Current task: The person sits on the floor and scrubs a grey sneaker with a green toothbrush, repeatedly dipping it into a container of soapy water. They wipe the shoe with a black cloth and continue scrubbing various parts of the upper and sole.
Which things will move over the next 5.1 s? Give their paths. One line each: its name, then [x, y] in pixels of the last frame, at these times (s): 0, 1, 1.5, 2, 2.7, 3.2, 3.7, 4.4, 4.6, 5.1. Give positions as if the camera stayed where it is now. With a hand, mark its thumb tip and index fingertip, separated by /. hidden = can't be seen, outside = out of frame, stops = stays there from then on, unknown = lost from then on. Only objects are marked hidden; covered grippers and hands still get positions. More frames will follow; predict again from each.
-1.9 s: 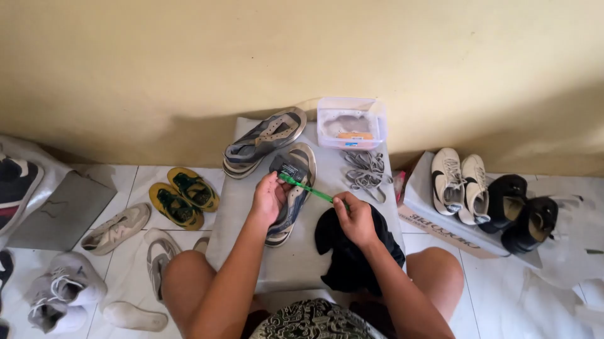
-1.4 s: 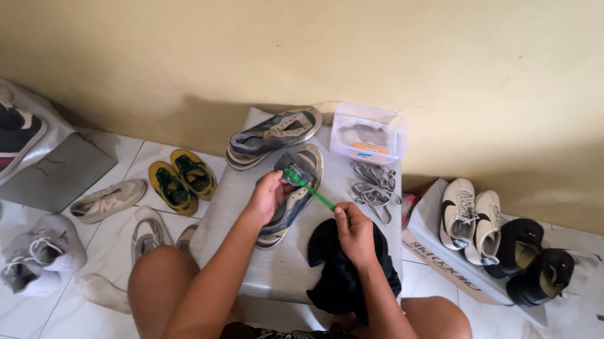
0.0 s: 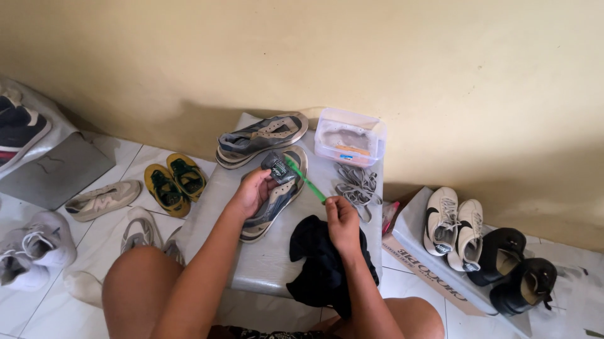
green toothbrush: [308, 183] [301, 191] [319, 171] [368, 145] [357, 157] [351, 164] [348, 164] [302, 182] stops
left hand: [266, 167]/[272, 172] [271, 168]/[274, 162] [275, 174]/[273, 163] [273, 180]/[276, 168] [268, 177]/[279, 164] [280, 167]/[283, 166] [278, 173]/[278, 167] [280, 187]/[282, 169] stops
right hand: [331, 202]/[322, 207] [325, 205]/[322, 209] [339, 195]/[330, 192] [376, 135]/[371, 140] [357, 178]/[353, 174] [350, 187]/[359, 176] [347, 190]/[354, 176] [320, 193]/[316, 188] stops

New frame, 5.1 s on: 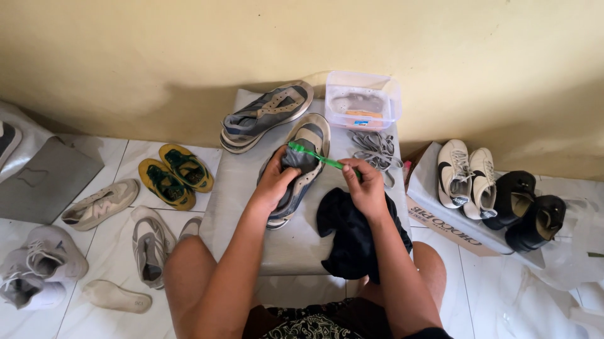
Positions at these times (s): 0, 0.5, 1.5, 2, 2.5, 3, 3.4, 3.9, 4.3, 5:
left hand: [300, 171]/[301, 152] [298, 173]/[300, 149] [285, 166]/[286, 151] [286, 163]/[286, 150] [280, 153]/[282, 144] [281, 155]/[281, 146] [286, 156]/[288, 146] stops
right hand: [346, 166]/[339, 163] [345, 169]/[339, 166] [350, 167]/[347, 165] [353, 164]/[348, 162] [349, 167]/[345, 164] [339, 170]/[335, 168] [340, 166]/[335, 164] [332, 170]/[328, 164] [331, 169]/[327, 165] [335, 167]/[331, 164]

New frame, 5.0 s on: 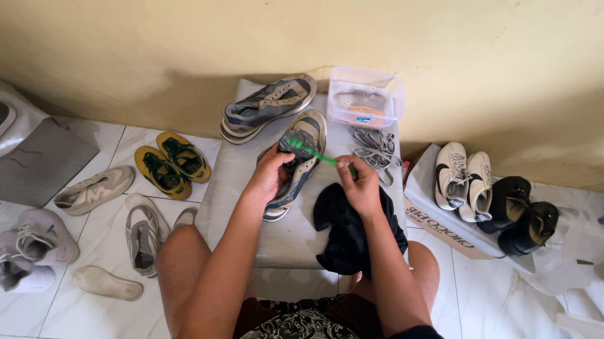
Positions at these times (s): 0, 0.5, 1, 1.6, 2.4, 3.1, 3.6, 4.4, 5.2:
green toothbrush: [320, 155] [324, 159] [336, 155] [320, 153] [355, 122] [391, 104] [395, 125] [398, 124] [332, 148]
grey and beige sneaker: [295, 165] [293, 164] [292, 163] [295, 166] [293, 168] [293, 168] [291, 170] [290, 167] [277, 177]
left hand: [292, 155]/[293, 145] [288, 152]/[289, 142] [285, 149]/[286, 140] [293, 156]/[295, 148] [292, 149]/[294, 142] [290, 153]/[291, 136] [306, 157]/[307, 125] [311, 178]/[325, 151] [307, 180]/[316, 154]
right hand: [339, 164]/[336, 162] [344, 168]/[342, 166] [353, 165]/[351, 163] [340, 163]/[336, 160] [377, 145]/[371, 139] [406, 111]/[403, 109] [413, 136]/[407, 133] [418, 142]/[411, 132] [350, 162]/[344, 152]

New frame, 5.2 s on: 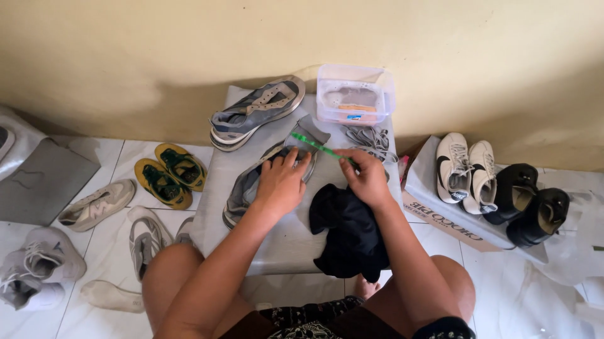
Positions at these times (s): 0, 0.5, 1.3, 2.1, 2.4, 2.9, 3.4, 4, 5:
green toothbrush: [322, 148] [313, 153] [316, 148] [325, 144] [325, 147] [327, 144] [332, 147] [333, 151] [332, 156]
left hand: [300, 181]/[307, 155] [299, 183]/[302, 157] [289, 180]/[292, 160] [284, 175]/[291, 166] stops
right hand: [341, 161]/[335, 152] [332, 165]/[324, 154] [334, 163]/[328, 151] [342, 159]/[335, 148] [342, 161]/[336, 152] [345, 159]/[338, 150] [348, 159]/[343, 152] [351, 162]/[345, 156] [350, 167]/[345, 160]

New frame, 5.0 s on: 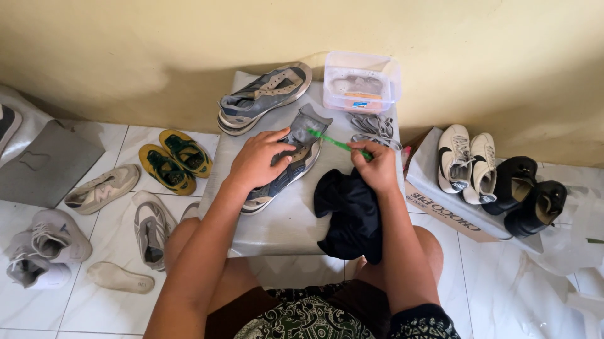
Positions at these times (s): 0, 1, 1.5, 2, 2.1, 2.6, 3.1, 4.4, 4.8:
green toothbrush: [337, 143] [318, 128] [339, 134] [329, 130] [339, 134] [346, 137] [319, 132] [344, 139] [340, 146]
right hand: [354, 154]/[349, 147] [338, 143]/[327, 136] [358, 146]/[350, 141] [352, 145]/[343, 137] [363, 145]/[354, 140] [372, 147]/[364, 142] [346, 148]/[332, 138] [361, 148]/[361, 144] [357, 151]/[356, 147]

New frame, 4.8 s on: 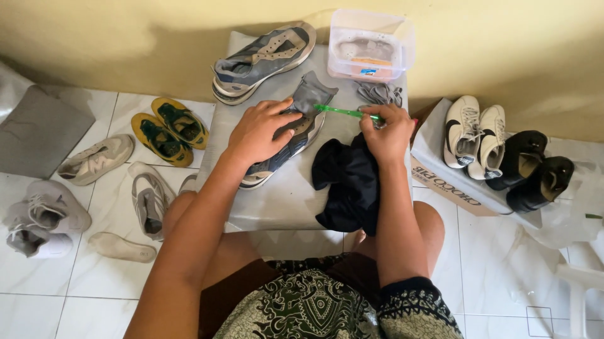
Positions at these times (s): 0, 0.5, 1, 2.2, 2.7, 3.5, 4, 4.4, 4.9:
green toothbrush: [345, 112] [334, 98] [347, 103] [411, 43] [401, 71] [338, 112] [337, 118] [345, 113] [349, 113]
right hand: [364, 117]/[363, 114] [358, 113]/[349, 104] [379, 115]/[366, 109] [429, 69]/[424, 52] [422, 92]/[411, 80] [357, 125]/[353, 116] [354, 129]/[351, 120] [362, 126]/[359, 117] [364, 127]/[361, 118]

